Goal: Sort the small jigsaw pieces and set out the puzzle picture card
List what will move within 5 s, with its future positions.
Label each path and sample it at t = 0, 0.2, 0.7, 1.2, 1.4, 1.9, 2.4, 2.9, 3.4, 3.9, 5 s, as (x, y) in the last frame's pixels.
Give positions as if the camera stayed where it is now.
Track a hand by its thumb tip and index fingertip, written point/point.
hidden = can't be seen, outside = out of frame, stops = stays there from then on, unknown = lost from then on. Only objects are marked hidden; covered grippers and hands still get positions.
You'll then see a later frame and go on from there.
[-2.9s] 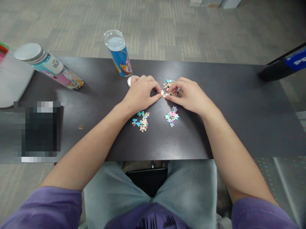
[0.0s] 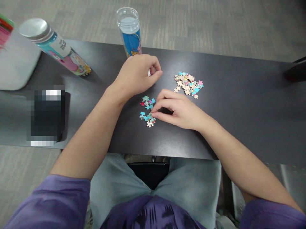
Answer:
pink jigsaw piece: hidden hidden (175, 90) (175, 90) (175, 90) (178, 91) (176, 109) stops
yellow-green jigsaw piece: hidden hidden hidden hidden hidden hidden hidden (175, 88) (172, 96) (160, 112) (160, 113)
left hand: (160, 74)/(159, 76) (161, 77)/(160, 78) (168, 90)/(172, 88) (165, 85)/(168, 85) (165, 85)/(167, 85) (166, 86)/(167, 85) (165, 85)/(166, 86) (164, 85)/(166, 85) (162, 78)/(162, 81) (162, 78)/(162, 80) (164, 86)/(161, 86)
right hand: (151, 114)/(151, 114) (166, 95)/(163, 97) (181, 90)/(179, 87) (177, 92)/(176, 90) (177, 92)/(176, 90) (177, 95)/(177, 91) (187, 88)/(186, 85) (174, 92)/(173, 88) (170, 97)/(175, 97) (157, 113)/(162, 110) (184, 97)/(189, 94)

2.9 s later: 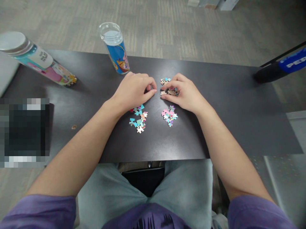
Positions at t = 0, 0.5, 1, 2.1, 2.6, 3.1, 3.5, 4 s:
yellow-green jigsaw piece: (163, 93) (160, 101) (149, 117) stops
light blue jigsaw piece: hidden hidden hidden (174, 99) (164, 93) (164, 88) (162, 92) (146, 111)
left hand: (152, 91)/(154, 91) (150, 85)/(150, 87) (149, 84)/(150, 86) (152, 92)/(150, 92) (167, 91)/(166, 94) (166, 91)/(165, 85) (154, 67)/(152, 72) (156, 83)/(153, 83)
right hand: (162, 97)/(161, 93) (158, 102)/(162, 101) (145, 119)/(150, 115) (172, 101)/(176, 98) (161, 95)/(167, 96) (161, 90)/(170, 91) (158, 94)/(166, 96) (172, 87)/(174, 88)

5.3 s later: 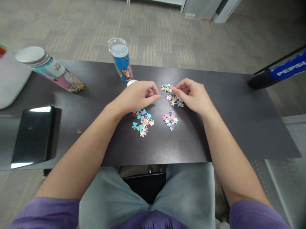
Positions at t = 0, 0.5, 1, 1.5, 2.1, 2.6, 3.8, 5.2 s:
pink and white jigsaw piece: (174, 90) (166, 94) (165, 95) (166, 90) (167, 87) (169, 88) (145, 121) (145, 121)
light pink jigsaw piece: hidden hidden hidden hidden hidden hidden (168, 98) (164, 117)
left hand: (161, 99)/(157, 98) (167, 96)/(165, 93) (165, 96)/(163, 89) (155, 76)/(154, 79) (169, 95)/(169, 84) (165, 84)/(167, 76) (155, 88)/(156, 87) (155, 91)/(157, 89)
right hand: (170, 93)/(175, 92) (162, 101)/(167, 96) (161, 98)/(169, 97) (161, 94)/(169, 97) (162, 90)/(170, 95) (161, 93)/(172, 95) (170, 100)/(171, 97) (169, 99)/(169, 96)

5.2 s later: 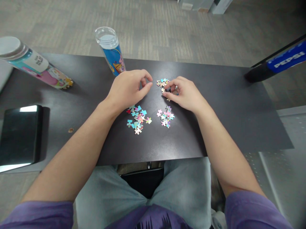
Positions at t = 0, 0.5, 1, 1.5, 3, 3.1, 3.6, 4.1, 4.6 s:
pastel patterned jigsaw piece: (164, 91) (165, 91) (165, 116) hidden hidden hidden hidden hidden hidden
yellow multicolored jigsaw piece: hidden hidden hidden (171, 97) (173, 95) (171, 102) (163, 110) (167, 112) (168, 113)
left hand: (150, 86)/(151, 84) (148, 86)/(151, 83) (150, 89)/(152, 87) (158, 122)/(163, 114) (169, 106)/(164, 107) (163, 97)/(159, 100) (159, 102)/(158, 102) (166, 112)/(165, 112) (161, 101)/(161, 102)
right hand: (165, 95)/(165, 91) (161, 98)/(166, 90) (171, 99)/(171, 96) (170, 102)/(170, 98) (171, 102)/(175, 94) (171, 106)/(172, 99) (173, 104)/(175, 98) (175, 103)/(174, 98) (172, 99)/(180, 93)

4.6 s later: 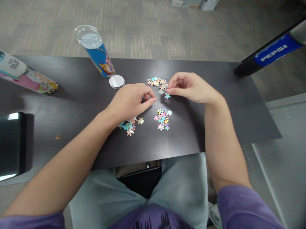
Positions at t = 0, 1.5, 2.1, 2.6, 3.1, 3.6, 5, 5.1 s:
blue and pink jigsaw piece: (167, 95) (169, 112) stops
cream patterned jigsaw piece: hidden (163, 94) (160, 96) (137, 113) stops
multicolored jigsaw piece: hidden hidden hidden hidden (168, 87) (162, 86) stops
left hand: (152, 100)/(153, 101) (147, 95)/(147, 97) (144, 92)/(144, 93) (137, 84)/(136, 85) (140, 90)/(140, 91) stops
right hand: (163, 98)/(170, 91) (162, 98)/(164, 93) (155, 97)/(158, 90) (140, 102)/(146, 97) (165, 89)/(167, 86) (160, 90)/(162, 87) (158, 95)/(160, 94) (159, 90)/(159, 89)

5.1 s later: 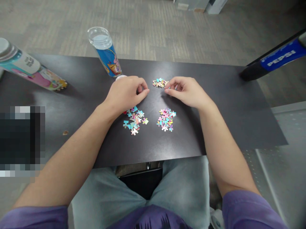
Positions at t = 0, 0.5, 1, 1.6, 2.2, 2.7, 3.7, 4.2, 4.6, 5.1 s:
pink and teal jigsaw piece: hidden (158, 88) (159, 86) (141, 114) (141, 114) (141, 114) hidden hidden hidden hidden
white patterned jigsaw piece: hidden (154, 82) (154, 82) (151, 86) (150, 89) (150, 89) (148, 99) (142, 110) stops
left hand: (145, 91)/(145, 92) (146, 92)/(148, 89) (149, 94)/(151, 87) (148, 92)/(155, 86) (148, 92)/(151, 88) (148, 92)/(151, 88) (142, 70)/(140, 73) (141, 76)/(142, 78) (145, 84)/(144, 84) (145, 85)/(144, 85)
right hand: (164, 92)/(164, 90) (158, 91)/(156, 88) (155, 86)/(158, 88) (145, 113)/(147, 106) (156, 93)/(160, 87) (156, 94)/(157, 89) (141, 104)/(151, 104) (160, 90)/(163, 92) (164, 90)/(167, 87) (160, 87)/(165, 89)

